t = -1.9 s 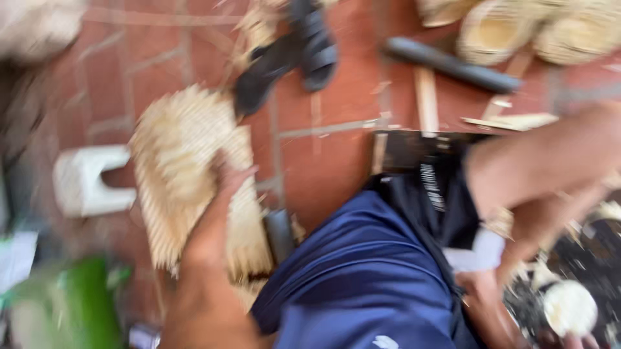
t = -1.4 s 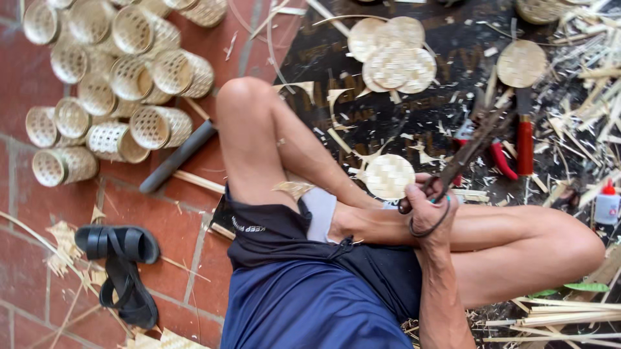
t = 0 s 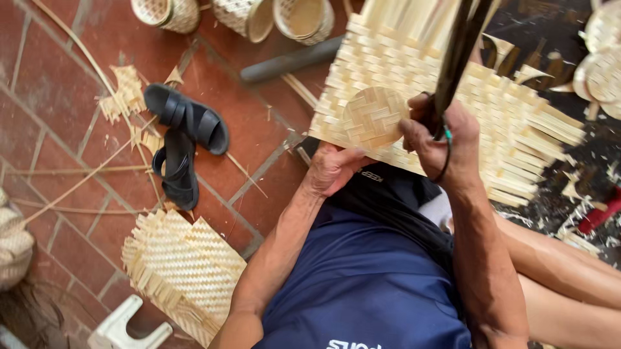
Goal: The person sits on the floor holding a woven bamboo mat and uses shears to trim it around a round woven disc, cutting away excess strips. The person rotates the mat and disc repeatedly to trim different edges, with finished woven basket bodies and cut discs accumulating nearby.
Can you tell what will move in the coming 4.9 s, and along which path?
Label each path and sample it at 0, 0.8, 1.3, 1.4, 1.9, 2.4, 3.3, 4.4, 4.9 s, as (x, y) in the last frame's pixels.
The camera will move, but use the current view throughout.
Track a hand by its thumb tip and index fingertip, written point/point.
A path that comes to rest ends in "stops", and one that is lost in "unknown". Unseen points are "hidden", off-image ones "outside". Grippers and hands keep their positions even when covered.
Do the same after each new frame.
large woven bamboo mat: (456, 102) (444, 117) (440, 105) (441, 94) (453, 105) (483, 58) outside (602, 190) (600, 195)
large black shears: (454, 73) (383, 98) (372, 90) (373, 88) (368, 91) (510, 188) (490, 194) (469, 204) (463, 198)
round woven bamboo disc: (376, 117) (354, 121) (352, 124) (352, 123) (347, 120) (366, 96) (535, 137) (471, 154) (469, 148)
left hand: (356, 150)/(361, 119) (352, 151)/(355, 121) (354, 157)/(358, 125) (350, 159)/(356, 119) (354, 126)/(352, 108) (366, 100)/(354, 70) (527, 146)/(493, 72) (478, 160)/(458, 95) (467, 150)/(466, 119)
right hand: (408, 123)/(418, 109) (376, 127)/(395, 122) (375, 124)/(392, 119) (373, 124)/(394, 120) (369, 124)/(389, 121) (445, 189)/(449, 176) (457, 213)/(431, 203) (461, 236)/(416, 199) (456, 231)/(410, 204)

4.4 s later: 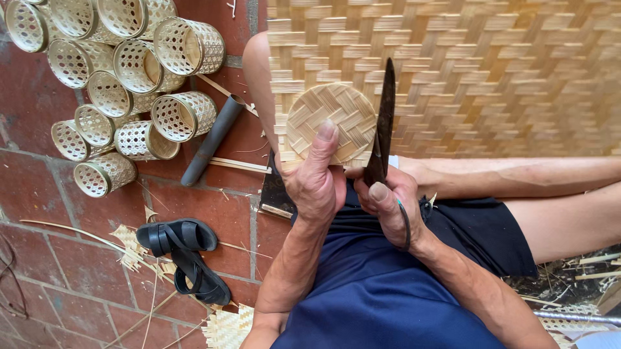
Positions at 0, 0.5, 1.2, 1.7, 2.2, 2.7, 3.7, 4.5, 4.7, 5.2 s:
large woven bamboo mat: (451, 73) (456, 77) (456, 71) (490, 57) (472, 64) (468, 53) (510, 62) (620, 86) outside outside
large black shears: (381, 155) (378, 152) (388, 152) (398, 137) (401, 148) (412, 147) (434, 145) (530, 143) (556, 145) (581, 157)
round woven bamboo disc: (331, 124) (325, 121) (334, 132) (344, 120) (342, 132) (354, 140) (366, 148) (423, 138) (451, 150) (480, 170)
left hand: (332, 128)/(289, 88) (323, 125)/(311, 100) (330, 135)/(319, 108) (348, 126)/(296, 81) (348, 132)/(269, 72) (355, 145)/(284, 79) (367, 152)/(365, 107) (423, 151)/(437, 119) (455, 163)/(471, 129) (483, 188)/(514, 144)
right hand: (380, 192)/(348, 178) (380, 188)/(350, 184) (407, 181)/(361, 190) (394, 166)/(381, 181) (407, 179)/(380, 178) (419, 178)/(407, 192) (434, 178)/(425, 164) (506, 180)/(495, 115) (520, 192)/(523, 115) (566, 225)/(568, 141)

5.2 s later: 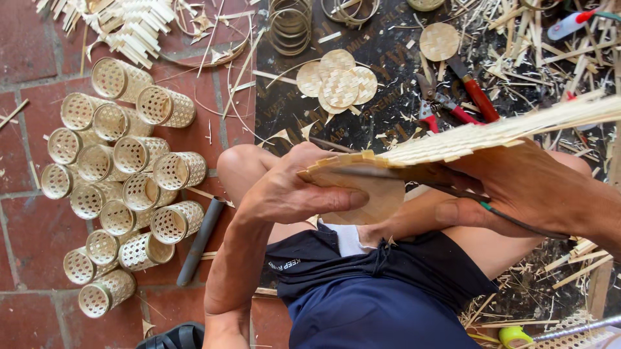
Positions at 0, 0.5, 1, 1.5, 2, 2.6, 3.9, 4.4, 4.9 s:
large woven bamboo mat: (466, 138) (473, 122) (476, 118) (486, 124) (446, 180) (372, 167) stops
large black shears: (427, 174) (429, 175) (449, 158) (555, 140) (506, 300) (379, 211) (392, 231) (390, 226) (396, 231)
round woven bamboo disc: (357, 194) (363, 201) (371, 194) (415, 189) (365, 209) (329, 198) (341, 220) (345, 227) (346, 231)
small woven bamboo mat piece: hidden hidden (363, 176) (410, 176) (368, 197) (327, 189) (346, 211) (343, 217) (342, 221)
left hand: (360, 204)/(371, 175) (361, 211)/(373, 163) (378, 208)/(386, 178) (398, 219)/(417, 192) (373, 214)/(372, 190) (336, 202)/(333, 185) (350, 225)/(354, 206) (354, 235)/(360, 217) (352, 241)/(360, 228)
right hand: (436, 218)/(422, 168) (431, 215)/(427, 165) (434, 207)/(440, 162) (446, 200)/(458, 174) (425, 290)/(424, 264) (365, 255)/(358, 232) (388, 258)/(376, 229) (398, 255)/(383, 228) (407, 258)/(388, 233)

